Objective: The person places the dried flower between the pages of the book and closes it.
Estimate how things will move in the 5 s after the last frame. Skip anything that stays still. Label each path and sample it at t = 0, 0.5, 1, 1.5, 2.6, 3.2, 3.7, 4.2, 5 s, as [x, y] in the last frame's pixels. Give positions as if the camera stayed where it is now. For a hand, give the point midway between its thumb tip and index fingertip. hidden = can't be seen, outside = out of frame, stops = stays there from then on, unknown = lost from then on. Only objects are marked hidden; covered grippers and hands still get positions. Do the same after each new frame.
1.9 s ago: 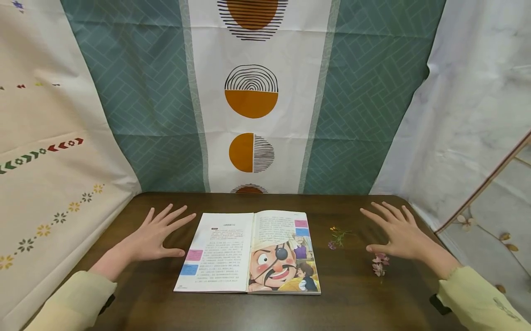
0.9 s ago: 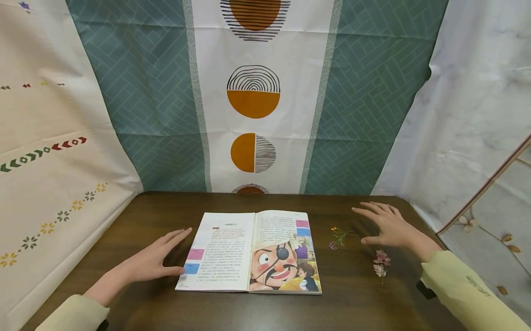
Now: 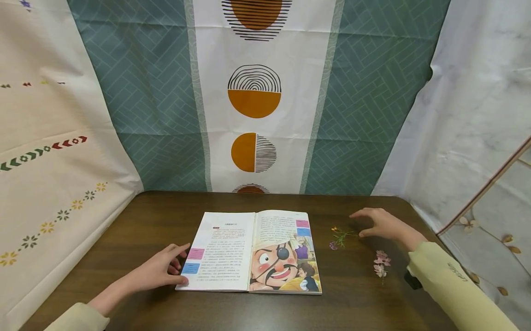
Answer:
purple dried flower sprig: [338, 242] [338, 242] [338, 241] [339, 242] [337, 236] [322, 227] [299, 233] [280, 240] [269, 242]
right hand: [353, 227] [350, 231] [349, 232] [349, 232] [349, 224] [336, 217] [314, 223] [293, 231] [280, 229]

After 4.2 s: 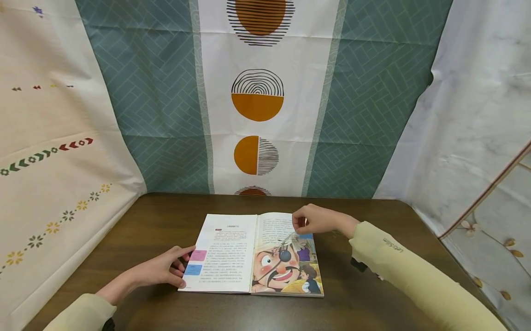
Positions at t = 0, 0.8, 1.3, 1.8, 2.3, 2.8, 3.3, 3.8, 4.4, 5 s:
purple dried flower sprig: [282, 242] [272, 243] stops
right hand: [295, 233] [282, 231] [279, 231] [279, 230] [279, 231] [280, 229] [288, 227] [293, 241] [299, 265] [305, 285]

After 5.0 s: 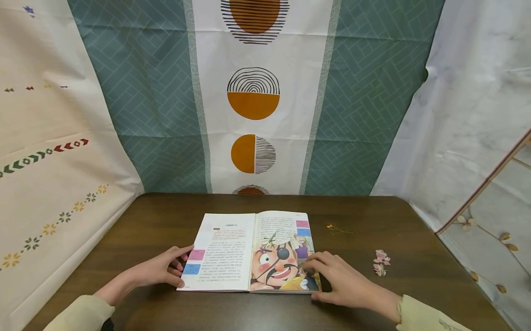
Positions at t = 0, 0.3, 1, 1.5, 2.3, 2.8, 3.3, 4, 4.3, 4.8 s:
right hand: [303, 283] [305, 283] [306, 283] [310, 273] [307, 248] [302, 231] [291, 219] [271, 209] [259, 208] [239, 207]

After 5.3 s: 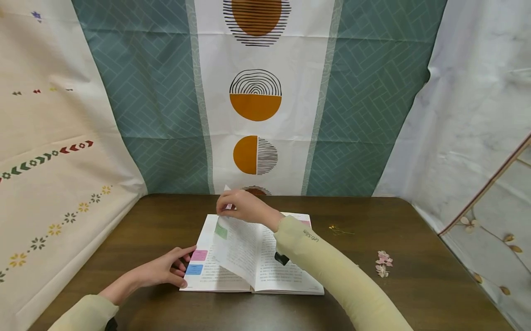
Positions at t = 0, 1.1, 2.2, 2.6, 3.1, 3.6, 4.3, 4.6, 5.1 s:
right hand: [217, 216] [199, 239] [202, 244] [210, 245] [215, 240] [240, 223] [303, 218] [324, 215] [346, 219]

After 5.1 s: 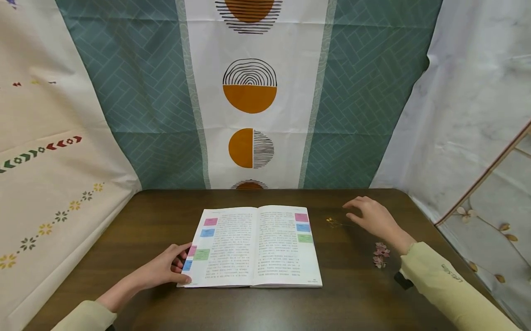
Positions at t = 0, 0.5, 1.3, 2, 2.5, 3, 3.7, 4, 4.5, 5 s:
yellow dried flower sprig: [334, 222] [334, 222] [335, 222] [335, 224] [335, 224] [334, 224] [320, 213] [310, 213] [288, 213] [277, 217]
right hand: [343, 212] [349, 223] [350, 228] [349, 227] [349, 226] [349, 225] [337, 214] [325, 214] [305, 218] [293, 222]

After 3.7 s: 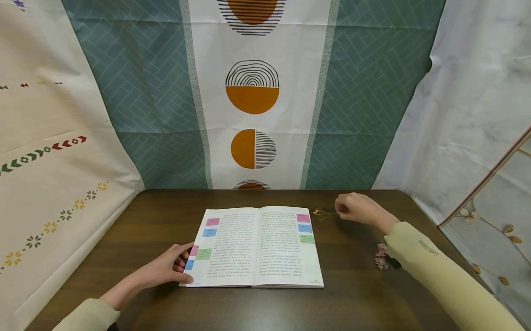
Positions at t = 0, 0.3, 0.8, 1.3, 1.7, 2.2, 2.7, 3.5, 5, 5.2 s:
yellow dried flower sprig: [322, 213] [312, 213] [290, 213] [278, 218] [274, 223] [274, 221] [274, 223] [272, 228] stops
right hand: [339, 214] [327, 215] [306, 218] [295, 223] [291, 227] [290, 227] [289, 228] [286, 231] [291, 273] [293, 274]

